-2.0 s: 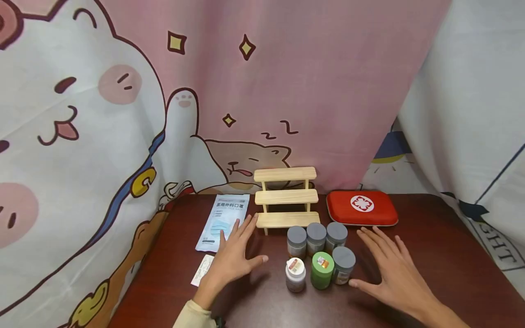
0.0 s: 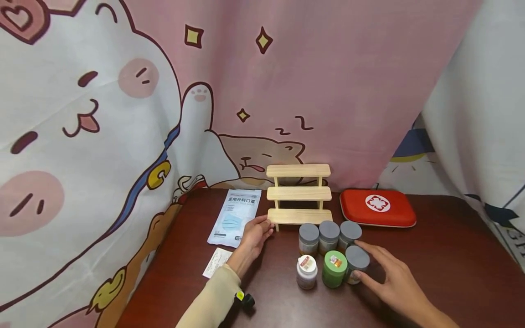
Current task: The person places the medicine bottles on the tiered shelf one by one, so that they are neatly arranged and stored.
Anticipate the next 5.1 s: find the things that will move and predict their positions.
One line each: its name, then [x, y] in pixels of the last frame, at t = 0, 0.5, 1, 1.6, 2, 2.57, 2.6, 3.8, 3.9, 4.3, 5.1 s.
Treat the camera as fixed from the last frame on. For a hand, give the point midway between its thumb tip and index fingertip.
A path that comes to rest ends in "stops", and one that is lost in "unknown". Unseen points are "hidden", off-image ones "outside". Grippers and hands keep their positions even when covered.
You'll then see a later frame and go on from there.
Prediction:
gray-capped medicine bottle: [356, 264] [358, 262] [364, 247] [354, 212] [337, 189] [311, 161] [311, 160] [282, 157] stops
right hand: [359, 258] [363, 255] [369, 238] [362, 203] [344, 181] [319, 152] [318, 151] [287, 146] [286, 146] [286, 146] [301, 175]

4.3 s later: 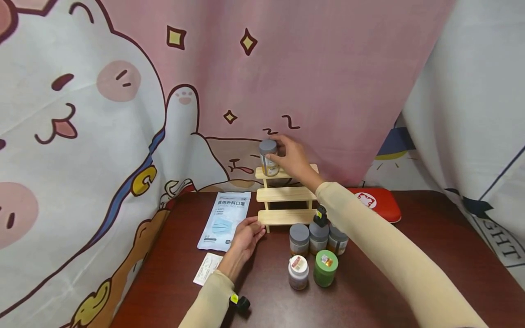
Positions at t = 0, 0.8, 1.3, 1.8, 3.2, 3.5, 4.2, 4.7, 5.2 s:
green medicine bottle: [326, 268] [326, 268] [326, 268] [326, 268] [327, 265] [328, 259] [323, 230] [314, 196] [299, 173]
right hand: [274, 147] [290, 176] [305, 226] [321, 259] [331, 259] [331, 252] [328, 219] [322, 187] [306, 165]

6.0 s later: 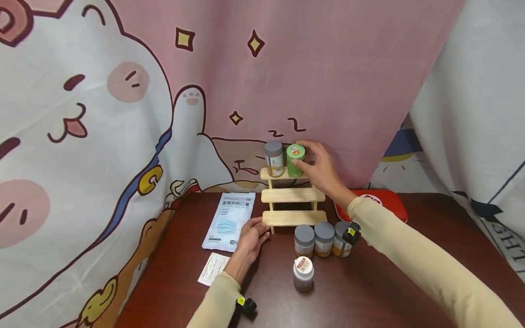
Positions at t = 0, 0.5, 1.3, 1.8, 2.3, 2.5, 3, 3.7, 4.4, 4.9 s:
white medicine bottle: [304, 273] [304, 273] [304, 273] [304, 273] [304, 273] [304, 273] [304, 273] [303, 272] [305, 262] [317, 240]
right hand: [301, 152] [302, 147] [307, 165] [300, 214] [300, 250] [301, 261] [303, 267] [306, 267] [309, 252] [321, 225]

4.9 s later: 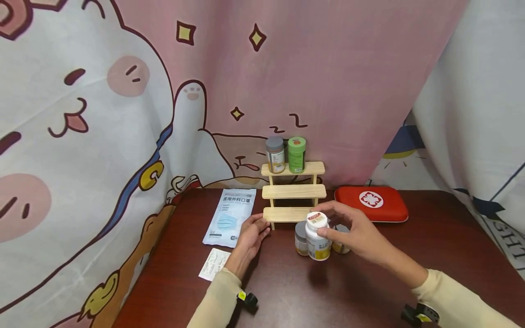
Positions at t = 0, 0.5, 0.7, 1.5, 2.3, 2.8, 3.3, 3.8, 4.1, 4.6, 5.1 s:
white medicine bottle: [318, 236] [322, 195] [323, 182] [319, 160] [315, 154] stops
right hand: [322, 221] [328, 182] [328, 169] [327, 150] [323, 143] [322, 142] [328, 153] [343, 179] [344, 193] [348, 213] [348, 225]

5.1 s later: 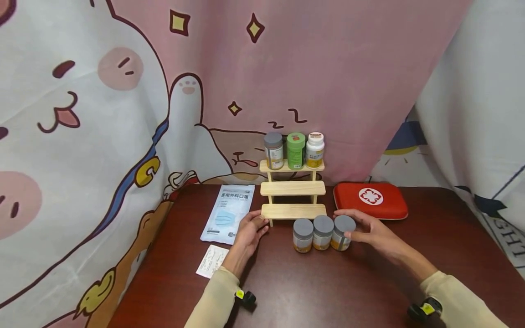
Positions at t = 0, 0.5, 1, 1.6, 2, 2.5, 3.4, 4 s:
gray-capped medicine bottle: [343, 232] [343, 232] [343, 230] [343, 217] [340, 200] [325, 187] [288, 178] [280, 177]
right hand: [347, 223] [349, 225] [350, 222] [349, 208] [345, 191] [331, 175] [297, 169] [287, 168]

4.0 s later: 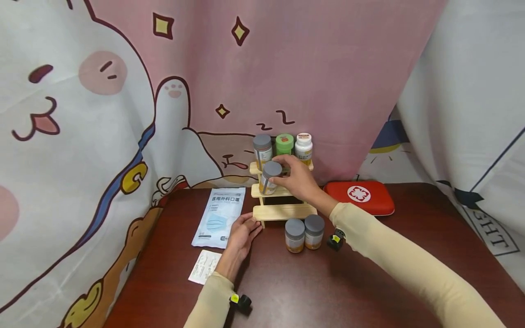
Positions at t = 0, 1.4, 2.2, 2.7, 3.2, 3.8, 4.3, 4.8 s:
right hand: [277, 169] [272, 168] [296, 193] [311, 213] [319, 221] [319, 223] [318, 224] [320, 219]

